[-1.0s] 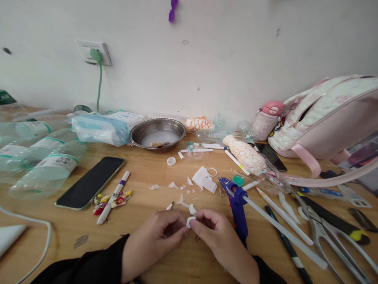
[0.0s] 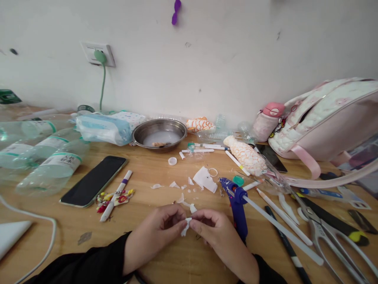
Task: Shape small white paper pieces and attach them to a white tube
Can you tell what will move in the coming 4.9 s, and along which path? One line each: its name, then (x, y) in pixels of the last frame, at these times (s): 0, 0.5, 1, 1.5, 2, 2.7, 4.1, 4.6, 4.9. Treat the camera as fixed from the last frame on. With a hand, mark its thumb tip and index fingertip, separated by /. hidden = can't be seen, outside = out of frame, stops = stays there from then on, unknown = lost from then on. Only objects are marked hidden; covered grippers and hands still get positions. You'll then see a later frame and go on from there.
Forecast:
small folded white paper piece: (187, 226) (187, 228) (185, 227) (187, 228) (185, 222) (188, 222) (191, 218) stops
left hand: (190, 222)/(184, 230) (192, 223)/(185, 233) (191, 218)/(184, 229) (192, 220)/(187, 232) (191, 214)/(182, 216) (188, 227)/(191, 226) (195, 216)/(189, 223) (189, 214)/(186, 221) (191, 214)/(186, 219)
right hand: (189, 220)/(187, 221) (190, 221)/(189, 227) (193, 218)/(187, 221) (191, 216)/(189, 223) (186, 225)/(186, 226) (193, 220)/(194, 224) (192, 219)/(190, 221) (191, 223)/(190, 222) (199, 218)/(195, 224)

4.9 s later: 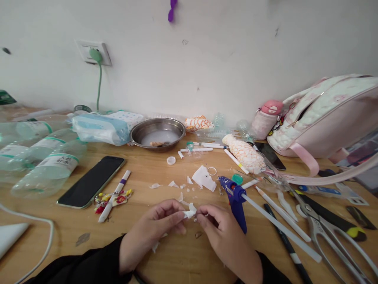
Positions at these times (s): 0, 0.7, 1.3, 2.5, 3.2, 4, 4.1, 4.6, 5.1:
small folded white paper piece: (189, 214) (186, 213) (189, 217) (188, 216) (188, 215) (188, 215) (186, 217) (175, 202) (174, 202)
left hand: (190, 213)/(185, 218) (188, 215)/(185, 209) (190, 220)/(188, 214) (188, 212)/(182, 223) (186, 215)/(188, 215) (190, 218)/(188, 222) (189, 215)/(184, 221) (177, 198)/(171, 207) (175, 198)/(170, 204)
right hand: (198, 217)/(194, 223) (237, 246)/(264, 266) (189, 222)/(190, 229) (187, 233)/(186, 232) (196, 214)/(196, 228) (188, 220)/(188, 234) (186, 230)/(187, 238) (191, 225)/(194, 240) (192, 230)/(191, 230)

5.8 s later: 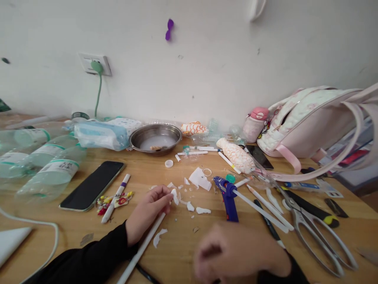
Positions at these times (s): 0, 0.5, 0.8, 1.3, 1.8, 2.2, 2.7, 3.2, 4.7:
small folded white paper piece: (175, 196) (170, 190) (170, 189) (171, 191) (170, 192) (169, 190) (174, 202) (174, 202) (177, 201)
left hand: (176, 194)/(171, 199) (171, 188)/(167, 194) (171, 187)/(167, 194) (172, 186)/(168, 194) (171, 188)/(166, 195) (172, 188)/(166, 196) (176, 200)/(168, 206) (176, 199)/(167, 206) (177, 198)/(175, 203)
right hand: (202, 256)/(203, 266) (165, 137)/(167, 133) (162, 138)/(165, 132) (154, 135)/(165, 135) (171, 115)/(166, 126) (189, 166)/(169, 171) (187, 216)/(175, 194) (189, 216)/(173, 199) (190, 218)/(177, 198)

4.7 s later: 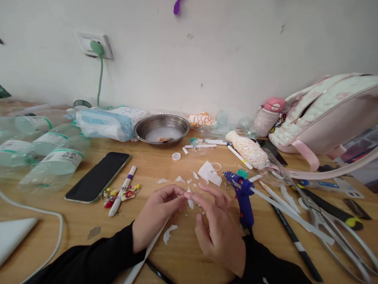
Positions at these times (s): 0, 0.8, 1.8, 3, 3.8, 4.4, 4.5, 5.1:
small folded white paper piece: (190, 198) (188, 192) (190, 201) (187, 196) (187, 195) (194, 193) (196, 193) (200, 195)
left hand: (190, 195)/(187, 201) (189, 191)/(186, 197) (187, 197)/(189, 201) (186, 193)/(181, 203) (188, 192)/(182, 202) (191, 197)/(190, 190) (189, 196)/(189, 184) (185, 193)/(187, 196)
right hand: (205, 217)/(191, 196) (204, 222)/(192, 200) (204, 213)/(193, 200) (205, 222)/(194, 203) (203, 220)/(197, 207) (199, 199)/(203, 186) (200, 200)/(200, 187) (200, 206)/(197, 192)

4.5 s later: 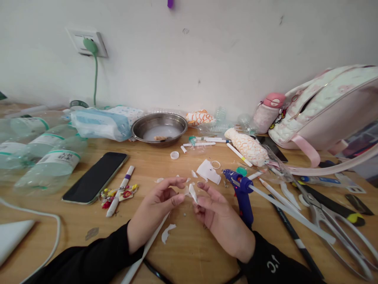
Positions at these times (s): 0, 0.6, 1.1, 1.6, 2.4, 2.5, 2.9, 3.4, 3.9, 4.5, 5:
small folded white paper piece: (193, 192) (197, 195) (189, 195) (177, 176) stops
white marker with pink band: (152, 240) (152, 240) (152, 240) (152, 240) (152, 240) (163, 231) (179, 222) (179, 197) (177, 195) stops
left hand: (185, 195)/(186, 183) (182, 192)/(184, 196) (192, 202)/(188, 208) (179, 181)/(177, 186) (183, 200)/(166, 212) (183, 210)/(164, 220) (185, 194)/(173, 209) (178, 179)/(178, 189) (177, 177)/(177, 186) (175, 177)/(177, 188) (177, 177)/(177, 190)
right hand: (197, 199)/(198, 186) (197, 205)/(195, 191) (195, 204)/(205, 187) (196, 203)/(192, 200) (205, 188)/(189, 199) (205, 187)/(189, 201) (215, 184)/(194, 198) (208, 187)/(177, 208) (207, 187)/(182, 207) (205, 193)/(182, 215) (203, 193)/(182, 214)

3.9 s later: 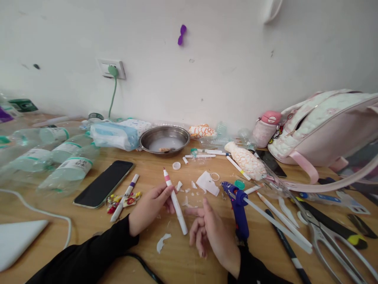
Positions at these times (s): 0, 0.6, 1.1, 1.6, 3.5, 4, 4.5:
white marker with pink band: (175, 202) (176, 204) (176, 203) (177, 205) (190, 217) stops
left hand: (177, 186)/(176, 195) (175, 186)/(176, 197) (177, 186)/(176, 198) (177, 187)/(177, 199) (135, 185)/(130, 167) unknown
right hand: (203, 197)/(180, 216) (201, 202)/(180, 223) stops

